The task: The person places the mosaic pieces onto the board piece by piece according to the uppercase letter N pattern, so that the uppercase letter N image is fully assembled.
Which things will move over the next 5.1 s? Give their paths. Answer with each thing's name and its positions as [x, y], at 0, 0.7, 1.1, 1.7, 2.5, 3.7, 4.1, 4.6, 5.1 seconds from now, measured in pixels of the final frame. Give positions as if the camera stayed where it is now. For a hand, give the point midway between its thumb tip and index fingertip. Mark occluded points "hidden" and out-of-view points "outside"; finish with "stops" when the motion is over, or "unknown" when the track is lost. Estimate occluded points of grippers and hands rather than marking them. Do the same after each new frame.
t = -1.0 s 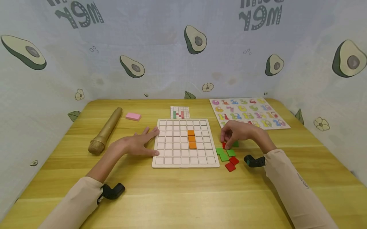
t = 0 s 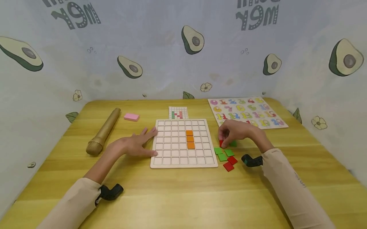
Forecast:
red square mosaic tile: [221, 143] [201, 143] [196, 149] [193, 152] stops
right hand: [228, 145] [208, 142] [202, 147] [199, 151] [199, 153] [198, 154] [200, 154] [213, 148] [222, 148]

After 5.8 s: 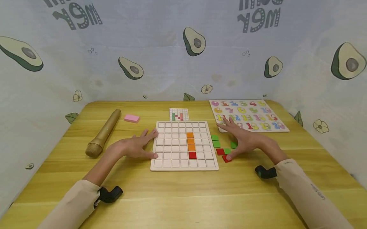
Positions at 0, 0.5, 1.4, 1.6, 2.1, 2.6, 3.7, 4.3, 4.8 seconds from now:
red square mosaic tile: [220, 151] [220, 151] [220, 151] [220, 151] [216, 145] [215, 146] [198, 144] [186, 144] [184, 147]
red square mosaic tile: [227, 158] [221, 150] [222, 153] stops
right hand: [228, 141] [227, 141] [225, 144] [224, 146] [225, 148] [226, 148] [207, 142] [194, 142] [191, 145]

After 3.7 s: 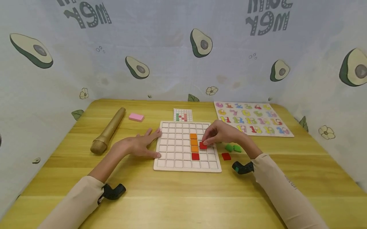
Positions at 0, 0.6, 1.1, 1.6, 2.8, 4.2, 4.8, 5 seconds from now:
red square mosaic tile: [203, 146] [190, 145] [188, 148] stops
right hand: [211, 143] [198, 144] [195, 146] [196, 150] [196, 150] [228, 155] stops

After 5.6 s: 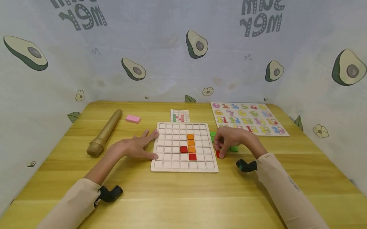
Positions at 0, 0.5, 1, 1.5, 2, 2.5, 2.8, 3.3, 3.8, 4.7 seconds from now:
red square mosaic tile: [220, 155] [219, 155] [217, 153] [215, 148] [208, 146] [201, 145] [194, 146] [187, 143] [178, 141] [176, 143]
right hand: [227, 156] [227, 156] [224, 153] [220, 147] [215, 144] [209, 143] [202, 144] [194, 141] [185, 139] [182, 140]

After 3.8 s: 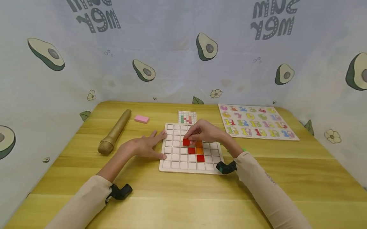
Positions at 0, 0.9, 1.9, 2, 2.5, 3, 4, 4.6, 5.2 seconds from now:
right hand: [194, 140] [191, 142] [191, 142] [193, 140] [214, 133] [225, 135] [228, 139] stops

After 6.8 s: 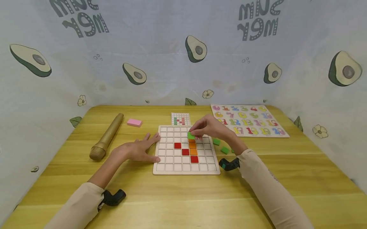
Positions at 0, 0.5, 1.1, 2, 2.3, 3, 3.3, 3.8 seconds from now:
green square mosaic tile: [191, 135] [183, 134] [175, 134] [170, 139] stops
right hand: [197, 134] [190, 133] [181, 132] [177, 137] [177, 137] [177, 138] [178, 139] [179, 134]

